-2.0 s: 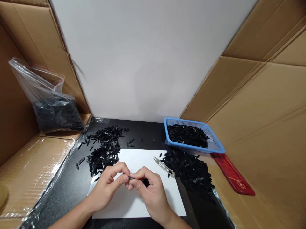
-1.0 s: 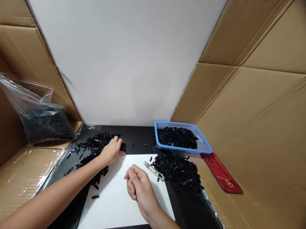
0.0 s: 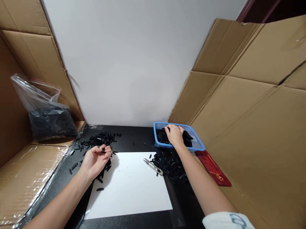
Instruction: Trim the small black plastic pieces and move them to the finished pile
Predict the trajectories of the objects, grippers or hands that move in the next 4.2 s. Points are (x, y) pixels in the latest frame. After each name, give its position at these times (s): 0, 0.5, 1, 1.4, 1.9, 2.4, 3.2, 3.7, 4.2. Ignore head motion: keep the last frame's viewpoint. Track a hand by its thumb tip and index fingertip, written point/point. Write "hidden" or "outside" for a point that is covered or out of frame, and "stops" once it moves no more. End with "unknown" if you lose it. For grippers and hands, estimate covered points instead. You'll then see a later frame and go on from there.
few small black plastic pieces: (103, 151) (107, 162) (111, 173) (113, 174) (121, 168) (121, 168) (111, 168) (112, 167) (113, 165)
left hand: (106, 150)/(100, 148) (115, 159)/(108, 173) (114, 161)/(119, 161) (119, 163)/(123, 162) (123, 165)/(128, 165) (123, 163)/(127, 168) (122, 165)/(123, 161) (122, 166)/(124, 158) (122, 162)/(122, 164)
right hand: (166, 126)/(164, 129) (140, 144)/(135, 144) (118, 159)/(115, 161) (126, 161)/(120, 159) (121, 172)/(117, 164) (119, 171)/(118, 164) (124, 160)/(123, 161) (127, 157)/(127, 161) (127, 157)/(128, 161)

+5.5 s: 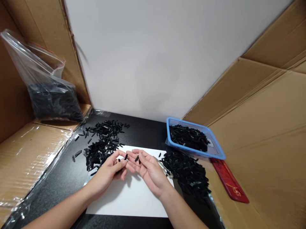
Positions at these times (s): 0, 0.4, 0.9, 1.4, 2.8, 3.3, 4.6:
few small black plastic pieces: (122, 159) (123, 159) (125, 163) (121, 173) (124, 155) (129, 157) hidden
left hand: (130, 158)/(129, 162) (129, 159)/(130, 161) (133, 162)/(126, 167) (131, 159)/(131, 161) (128, 155)/(128, 156) (131, 158)/(127, 168) (128, 166)/(129, 152)
right hand: (141, 151)/(135, 152) (141, 150)/(135, 151) (132, 157)/(129, 158) (138, 154)/(134, 154) (136, 157)/(132, 157) (138, 153)/(134, 161) (131, 159)/(132, 164)

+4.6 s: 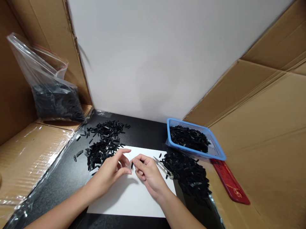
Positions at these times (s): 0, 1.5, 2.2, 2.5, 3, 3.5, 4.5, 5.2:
handful of black plastic pieces: hidden (114, 152) (123, 166) (119, 163) (122, 162) (117, 159) (124, 161) (123, 159)
small bunch of black plastic pieces: hidden hidden (147, 159) (149, 159) (151, 159) (137, 169) (149, 160) (147, 161)
left hand: (129, 166)/(130, 152) (120, 143)/(121, 145) (133, 151)/(133, 152) (125, 151)/(128, 155) (128, 152)/(131, 151) (120, 147)/(124, 147) (134, 153)/(135, 157) (137, 158)/(135, 158)
right hand: (132, 159)/(132, 164) (143, 153)/(138, 154) (136, 154)/(137, 159) (139, 153)/(138, 156) (140, 154)/(138, 153) (122, 168)/(127, 168) (140, 158)/(138, 156) (136, 156)/(138, 161)

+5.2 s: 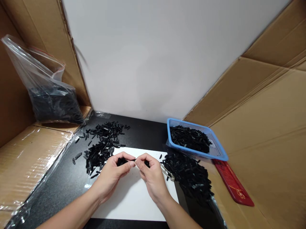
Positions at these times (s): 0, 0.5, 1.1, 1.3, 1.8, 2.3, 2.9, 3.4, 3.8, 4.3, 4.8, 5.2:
handful of black plastic pieces: (122, 162) (123, 160) (123, 162) (121, 160) (125, 165) (125, 166) (124, 165) (124, 171) (125, 161) (123, 160) stops
left hand: (137, 161)/(135, 161) (134, 156)/(134, 154) (135, 156)/(134, 156) (134, 155)/(134, 157) (140, 165)/(136, 167) (139, 164)/(136, 170) (135, 158)/(134, 159) (135, 158)/(134, 162) (137, 160)/(135, 157) (136, 156)/(132, 161) (135, 156)/(131, 162) (134, 156)/(132, 154)
right hand: (135, 158)/(137, 164) (140, 157)/(140, 159) (141, 154)/(139, 161) (142, 155)/(139, 159) (138, 158)/(142, 161) (144, 153)/(139, 159) (164, 158)/(164, 166) (136, 157)/(138, 165) (141, 157)/(137, 157) (145, 153)/(144, 160) (137, 158)/(138, 163) (140, 158)/(139, 157)

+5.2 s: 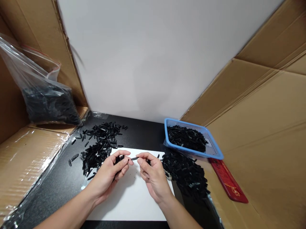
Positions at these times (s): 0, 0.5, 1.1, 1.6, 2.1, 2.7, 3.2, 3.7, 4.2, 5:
handful of black plastic pieces: (119, 162) (120, 163) (119, 170) (119, 162) (117, 163) (120, 165) (123, 170) (122, 169) (123, 168) (120, 165)
small bunch of black plastic pieces: (148, 162) (143, 171) (146, 164) (147, 163) (148, 163) (152, 165) (153, 163) (151, 167) (149, 165) (154, 163)
left hand: (131, 157)/(129, 155) (132, 158)/(126, 165) (128, 154)/(131, 151) (132, 158)/(132, 158) (131, 156)/(128, 164) (134, 160)/(133, 166) (133, 161)/(134, 157) (134, 158)/(133, 162) (137, 164)/(134, 167) (134, 159)/(135, 163)
right hand: (137, 158)/(137, 158) (138, 159)/(138, 165) (137, 159)/(137, 164) (138, 159)/(136, 158) (139, 159)/(136, 158) (138, 159)/(138, 162) (140, 158)/(137, 158) (147, 153)/(145, 162) (137, 158)/(136, 163) (143, 158)/(140, 158)

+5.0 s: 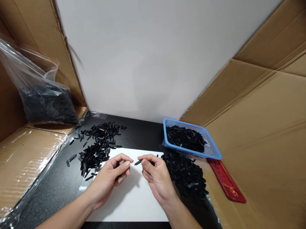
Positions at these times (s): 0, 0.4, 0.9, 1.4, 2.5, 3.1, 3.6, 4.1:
handful of black plastic pieces: (119, 165) (119, 167) (119, 167) (119, 174) (122, 175) (121, 173) (122, 172) (120, 171)
left hand: (132, 160)/(133, 163) (131, 158)/(133, 158) (133, 162)/(129, 169) (128, 155)/(130, 165) (131, 159)/(133, 162) (129, 158)/(131, 173) (133, 162)/(137, 162) (132, 161)/(135, 165)
right hand: (141, 159)/(138, 159) (142, 160)/(139, 161) (143, 160)/(141, 162) (134, 162)/(132, 162) (170, 162)/(164, 161) (133, 166)/(128, 165) (140, 162)/(136, 164) (138, 162)/(135, 164)

